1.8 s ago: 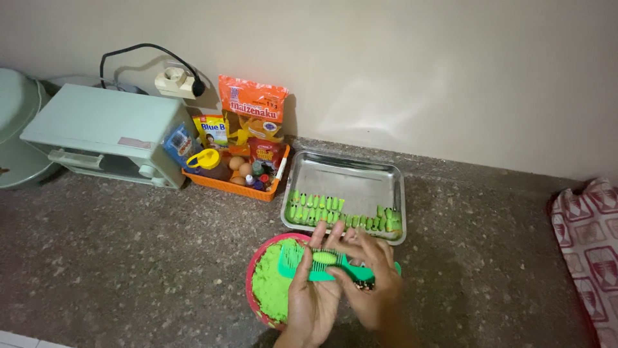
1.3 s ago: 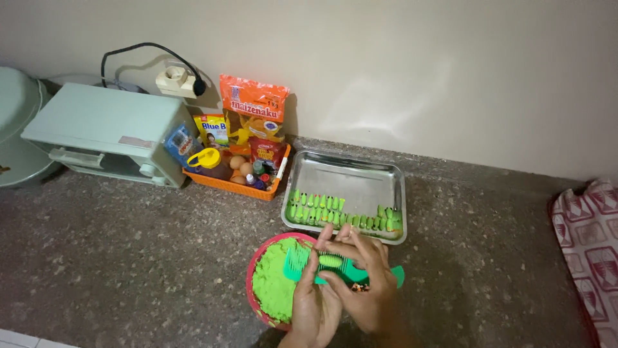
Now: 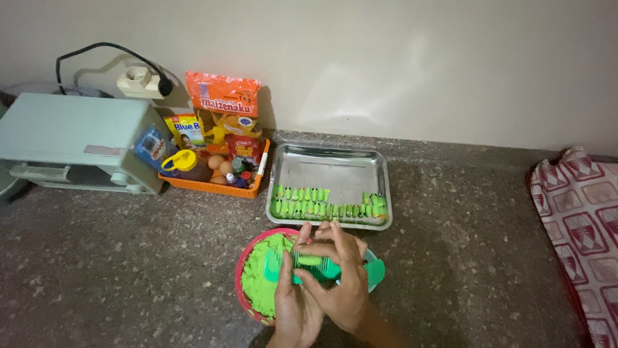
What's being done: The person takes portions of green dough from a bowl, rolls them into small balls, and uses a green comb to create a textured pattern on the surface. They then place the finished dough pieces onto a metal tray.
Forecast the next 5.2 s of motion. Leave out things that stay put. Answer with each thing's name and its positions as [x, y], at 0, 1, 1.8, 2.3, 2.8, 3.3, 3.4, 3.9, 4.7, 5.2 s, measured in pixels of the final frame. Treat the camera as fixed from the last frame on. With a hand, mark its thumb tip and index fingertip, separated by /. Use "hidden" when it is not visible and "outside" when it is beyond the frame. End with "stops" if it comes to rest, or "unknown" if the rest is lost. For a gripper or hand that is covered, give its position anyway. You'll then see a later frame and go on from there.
green plastic comb: [323, 272] [323, 270] [307, 269] [297, 272] [294, 278] [295, 281] [292, 280] [296, 287] [325, 291] [327, 291]
oval green dough piece: [309, 260] [310, 258] [295, 258] [281, 261] [279, 268] [280, 271] [276, 271] [282, 275] [324, 276] [327, 278]
left hand: [285, 252]/[309, 225] [294, 250]/[309, 228] [284, 250]/[291, 231] [261, 254]/[278, 236] [261, 260]/[276, 241] [264, 263]/[278, 245] [261, 264]/[274, 246] [270, 266]/[281, 248] [313, 268]/[324, 250] [318, 272]/[329, 252]
right hand: [298, 268]/[335, 224] [377, 256]/[423, 218] [382, 275]/[405, 247] [374, 273]/[391, 246] [361, 273]/[365, 240] [358, 273]/[361, 239] [359, 270]/[361, 239] [368, 263]/[394, 228] [334, 284]/[365, 238] [337, 283]/[365, 233]

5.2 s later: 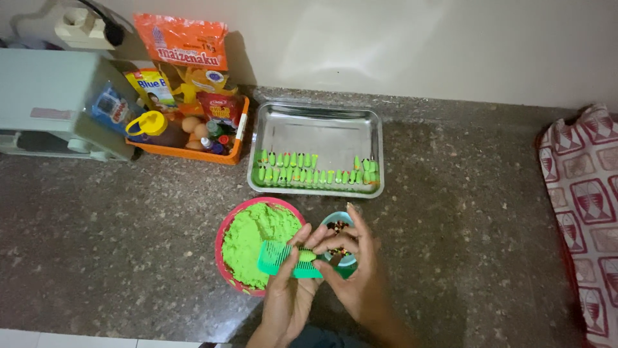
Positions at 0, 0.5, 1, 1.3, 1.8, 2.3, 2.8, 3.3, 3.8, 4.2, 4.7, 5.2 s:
green plastic comb: [306, 269] [275, 262] [258, 259] [263, 259] [262, 261] [266, 262] [272, 262] [292, 267] [302, 267] [255, 260] [261, 260] [298, 264]
oval green dough piece: [306, 255] [262, 251] [245, 251] [250, 249] [250, 250] [253, 250] [259, 250] [280, 253] [290, 252] [241, 251] [249, 250] [285, 250]
left hand: [296, 249]/[311, 227] [251, 243]/[262, 222] [232, 245]/[240, 225] [237, 243]/[247, 223] [236, 244]/[246, 224] [240, 243]/[250, 223] [247, 245]/[257, 223] [269, 243]/[282, 224] [279, 244]/[294, 224] [230, 244]/[239, 223] [236, 242]/[245, 222] [270, 240]/[287, 218]
right hand: [316, 261]/[349, 208] [354, 232]/[365, 203] [352, 233]/[349, 205] [347, 237]/[345, 207] [354, 232]/[344, 207] [352, 233]/[346, 204] [345, 235]/[364, 191] [356, 236]/[376, 192] [360, 230]/[377, 188] [348, 240]/[350, 207] [342, 241]/[337, 211] [341, 239]/[347, 227]

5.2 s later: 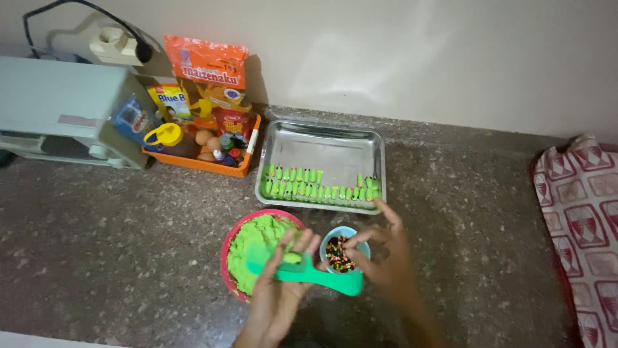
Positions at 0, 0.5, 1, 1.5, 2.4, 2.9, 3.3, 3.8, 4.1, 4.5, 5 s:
green plastic comb: [304, 273] [312, 274] [312, 272] [309, 277] [313, 276] [317, 269] [318, 257] [302, 261] [297, 259] stops
oval green dough piece: [293, 258] [311, 261] [313, 259] [312, 263] [312, 263] [319, 258] [325, 228] [330, 172] stops
left hand: [279, 247]/[295, 228] [302, 251]/[316, 231] [304, 248]/[317, 230] [304, 253]/[317, 235] [296, 250]/[318, 236] [308, 244]/[325, 233] [303, 234]/[320, 225] [281, 235]/[299, 229] [275, 235]/[293, 229] [272, 234]/[291, 228] [270, 232]/[289, 227]
right hand: [346, 250]/[352, 239] [322, 256]/[350, 198] [320, 271]/[345, 215] [318, 273]/[345, 228] [317, 276]/[355, 227] [322, 268]/[355, 224] [328, 232]/[359, 191] [330, 177]/[348, 147] [325, 177]/[343, 149] [327, 177]/[346, 150] [328, 175]/[348, 149]

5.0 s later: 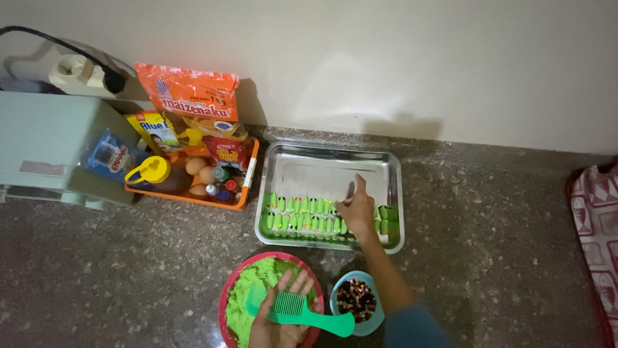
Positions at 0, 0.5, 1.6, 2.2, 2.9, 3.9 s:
green plastic comb: [300, 312] [300, 313] [254, 323] outside outside [280, 294]
left hand: [272, 284]/[294, 271] [273, 288]/[292, 272] [216, 303]/[242, 277] outside/[230, 335] outside/[239, 337] [242, 309]/[260, 273]
right hand: [336, 204]/[358, 174] [336, 203]/[353, 174] [354, 220]/[362, 195] [304, 300]/[288, 281] [289, 280]/[276, 277] outside

